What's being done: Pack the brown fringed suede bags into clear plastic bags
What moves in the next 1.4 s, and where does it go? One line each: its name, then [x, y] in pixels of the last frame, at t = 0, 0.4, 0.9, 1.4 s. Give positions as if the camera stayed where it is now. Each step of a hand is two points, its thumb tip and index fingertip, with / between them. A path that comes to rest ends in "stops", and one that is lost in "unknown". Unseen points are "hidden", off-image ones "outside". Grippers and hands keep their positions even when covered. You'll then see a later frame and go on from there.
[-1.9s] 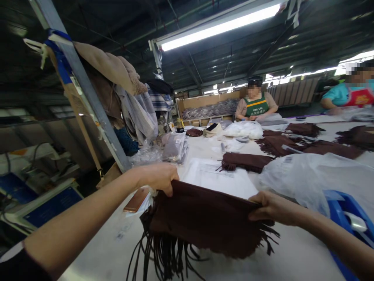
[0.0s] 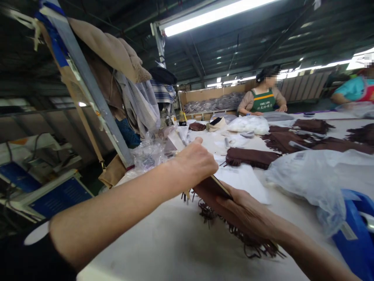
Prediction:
brown fringed suede bag: [219, 205] [213, 198] [212, 175] [220, 232]
left hand: [205, 168]/[199, 174] [190, 162]/[186, 168] [177, 173]/[179, 172] [202, 242]/[208, 221]
right hand: [220, 197]/[209, 186] [231, 213]/[220, 204] [255, 185]/[238, 177] [247, 261]/[228, 237]

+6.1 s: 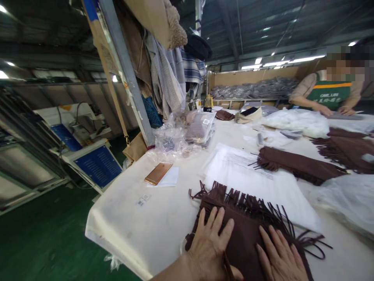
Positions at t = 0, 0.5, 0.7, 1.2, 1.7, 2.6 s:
tan cardboard hang tag: hidden outside [158, 226] [175, 203] [190, 212] hidden
left hand: outside/[232, 222] [189, 263]/[183, 261] [169, 228]/[169, 236] [186, 211]/[178, 209] [187, 211]/[187, 209] [215, 193]/[214, 199]
right hand: [268, 258]/[254, 244] [274, 262]/[255, 246] [273, 262]/[255, 247] [274, 263]/[256, 247] [271, 263]/[254, 247] [323, 252]/[313, 256]

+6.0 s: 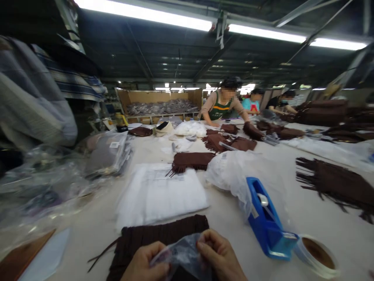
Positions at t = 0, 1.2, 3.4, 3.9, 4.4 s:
plastic-wrapped bag strap: [182, 256] [153, 254] [176, 252] [174, 245] [171, 238]
left hand: [176, 262]/[171, 265] [119, 275]/[130, 258] [162, 261]/[171, 251] unknown
right hand: [200, 241]/[203, 248] [155, 278]/[154, 244] unknown

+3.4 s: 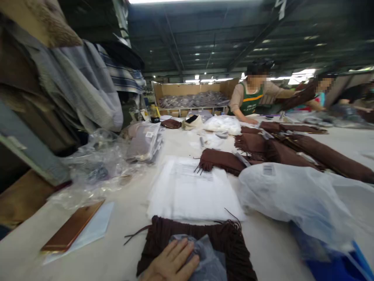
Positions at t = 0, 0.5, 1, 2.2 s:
plastic-wrapped bag strap: [200, 259] [198, 250] [196, 242] [184, 243]

